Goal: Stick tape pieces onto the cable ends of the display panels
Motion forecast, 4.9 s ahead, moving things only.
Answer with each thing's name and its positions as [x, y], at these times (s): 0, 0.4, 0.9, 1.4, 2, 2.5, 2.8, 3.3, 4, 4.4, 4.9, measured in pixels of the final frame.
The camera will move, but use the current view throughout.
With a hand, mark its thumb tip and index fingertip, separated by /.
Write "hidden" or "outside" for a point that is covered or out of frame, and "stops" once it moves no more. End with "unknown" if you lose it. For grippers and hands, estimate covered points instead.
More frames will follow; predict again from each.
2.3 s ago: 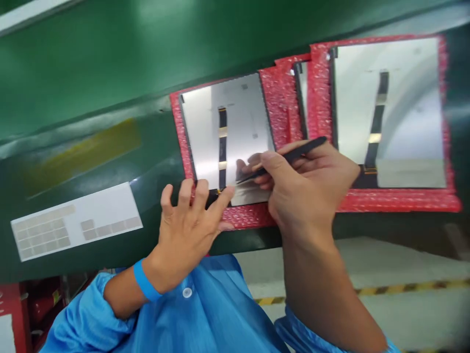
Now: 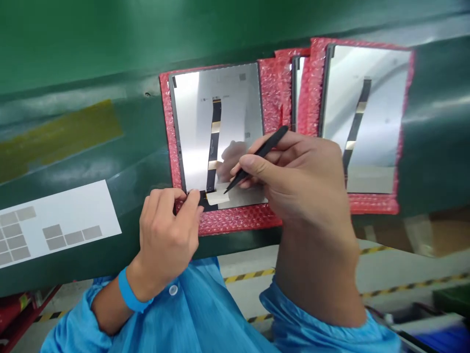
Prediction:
black tweezers: [257, 157] [260, 154] [259, 154] [262, 156] [279, 152] [257, 153] [279, 157] [317, 170] [253, 162] [120, 93] [131, 100]
display panel on red bubble wrap: [219, 140] [219, 140] [219, 140] [219, 140] [219, 140] [219, 140] [220, 150] outside outside stops
small grey tape piece: [217, 197] [216, 193] [214, 193] [217, 191] [217, 192] [204, 195] [204, 195] [119, 81] [30, 22] stops
left hand: [196, 204]/[199, 190] [194, 205]/[199, 190] [194, 204]/[201, 191] [190, 206]/[205, 191] [205, 225]/[206, 192] [182, 194]/[163, 166] [201, 155]/[178, 153] outside unknown
right hand: [230, 155]/[248, 155] [226, 152]/[247, 155] [226, 155]/[243, 155] [230, 155]/[246, 158] [252, 145]/[263, 152] [242, 142]/[250, 150] [280, 134]/[277, 144] [325, 155]/[300, 159] [234, 148]/[237, 149] [90, 93]/[117, 95] [111, 107]/[127, 100]

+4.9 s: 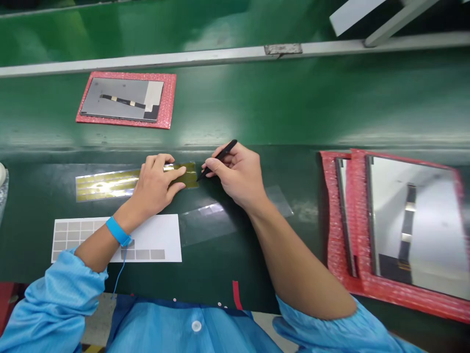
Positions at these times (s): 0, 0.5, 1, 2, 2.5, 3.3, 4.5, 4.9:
black tweezers: [217, 160] [216, 159] [399, 177] outside [319, 235] [291, 219] [293, 218] [296, 218]
display panel on red bubble wrap: [342, 214] [342, 214] [342, 214] [345, 157] [235, 195] [258, 189] stops
small yellow tape piece: [192, 182] [193, 184] [264, 202] outside [280, 253] [252, 239] stops
left hand: [181, 183]/[185, 171] [181, 183]/[185, 172] [210, 166]/[208, 160] [361, 195]/[348, 198] [200, 206]/[202, 198] [231, 248]/[240, 238] [226, 248]/[245, 240] [227, 249]/[240, 234]
right hand: [202, 161]/[213, 158] [200, 161]/[210, 160] [440, 173]/[379, 177] outside [318, 228]/[310, 226] [266, 211]/[278, 216] [264, 210]/[280, 218] [266, 209]/[282, 219]

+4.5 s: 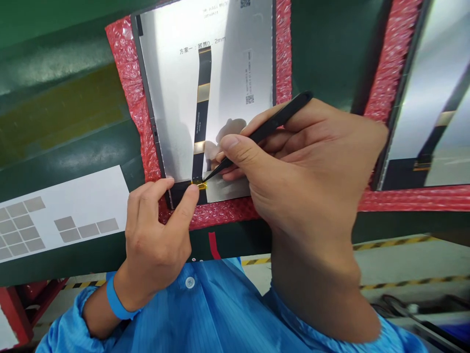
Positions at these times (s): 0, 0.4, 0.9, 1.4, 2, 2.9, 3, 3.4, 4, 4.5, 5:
black tweezers: [257, 135] [261, 133] [266, 138] [286, 131] [268, 134] [106, 214] [106, 215] [104, 216] [221, 144] [226, 144] [227, 144]
display panel on red bubble wrap: [207, 103] [207, 103] [207, 103] [207, 103] [196, 119] [199, 136] stops
small yellow tape piece: [201, 185] [200, 186] [202, 186] [193, 185] [190, 196] [190, 196] [190, 196] [190, 196] hidden hidden hidden
small grey tape piece: [108, 226] [108, 226] [108, 226] [108, 226] [108, 226] [108, 226] [108, 226] [108, 238] [189, 197] stops
left hand: [174, 204]/[193, 189] [174, 205]/[186, 183] [180, 206]/[192, 183] [202, 212]/[202, 179] [159, 171]/[128, 143] [108, 236]/[101, 214] [109, 236]/[101, 214] [111, 237]/[101, 214] [147, 225]/[150, 206] [171, 208]/[171, 189] [171, 209]/[173, 190]
right hand: [214, 135]/[237, 143] [216, 133]/[239, 143] [224, 130]/[245, 141] [251, 118]/[267, 132] [240, 121]/[254, 129] [88, 223]/[107, 213] [87, 224]/[107, 213] [85, 225]/[105, 216] [185, 149]/[214, 138] [195, 148]/[213, 145] [192, 148]/[213, 146]

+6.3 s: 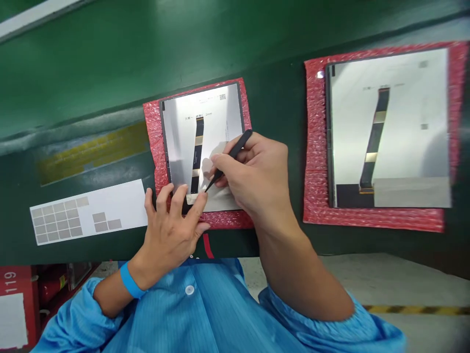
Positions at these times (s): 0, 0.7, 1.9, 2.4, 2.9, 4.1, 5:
black tweezers: [228, 160] [215, 163] [285, 121] [265, 119] [277, 109] [147, 192] [123, 208]
display panel on red bubble wrap: outside outside outside outside outside [180, 159] [180, 159]
small grey tape piece: [195, 199] [185, 202] hidden hidden hidden hidden hidden
left hand: [201, 220]/[201, 194] [166, 195]/[153, 175] outside outside outside [124, 226]/[131, 220] [122, 230]/[125, 214]
right hand: [210, 159]/[221, 157] [200, 157]/[212, 155] [282, 95]/[263, 123] [258, 91]/[242, 128] [277, 79]/[265, 109] [125, 194]/[147, 185] [110, 218]/[124, 210]

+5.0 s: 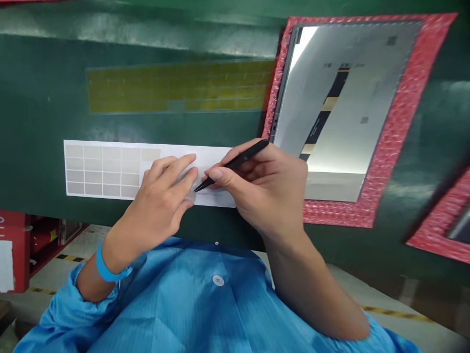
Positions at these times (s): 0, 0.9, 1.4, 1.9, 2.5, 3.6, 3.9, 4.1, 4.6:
black tweezers: [232, 165] [290, 173] [434, 121] [401, 121] [399, 121] [432, 117] [416, 121] [407, 124] [441, 114]
display panel on red bubble wrap: [342, 118] [342, 118] [342, 118] [342, 118] [342, 118] [342, 118] [342, 118] [342, 118] [382, 106]
small grey tape piece: [189, 195] [208, 201] [331, 173] [314, 171] [317, 170] [320, 167] stops
left hand: [188, 195]/[202, 176] [184, 199]/[202, 171] [283, 183]/[292, 165] [281, 183]/[293, 165] [278, 183]/[299, 167] [305, 197]/[317, 166] [296, 204]/[298, 169] [278, 198]/[276, 170] [301, 111]/[263, 103]
right hand: [200, 175]/[221, 169] [268, 169]/[281, 173] [389, 116]/[404, 122] [334, 132]/[379, 122] [328, 132]/[372, 125] [369, 121]/[429, 121] unknown

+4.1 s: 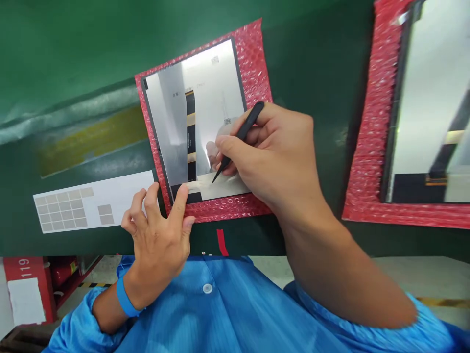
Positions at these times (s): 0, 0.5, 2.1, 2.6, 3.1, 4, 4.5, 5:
black tweezers: [239, 140] [231, 139] hidden hidden [227, 119] [326, 74] [339, 40] [352, 20]
display panel on red bubble wrap: [198, 126] [192, 144] outside outside outside outside hidden hidden
left hand: [184, 213]/[181, 189] [169, 149]/[154, 145] outside outside outside outside outside unknown
right hand: [217, 141]/[225, 140] [215, 120]/[234, 127] unknown

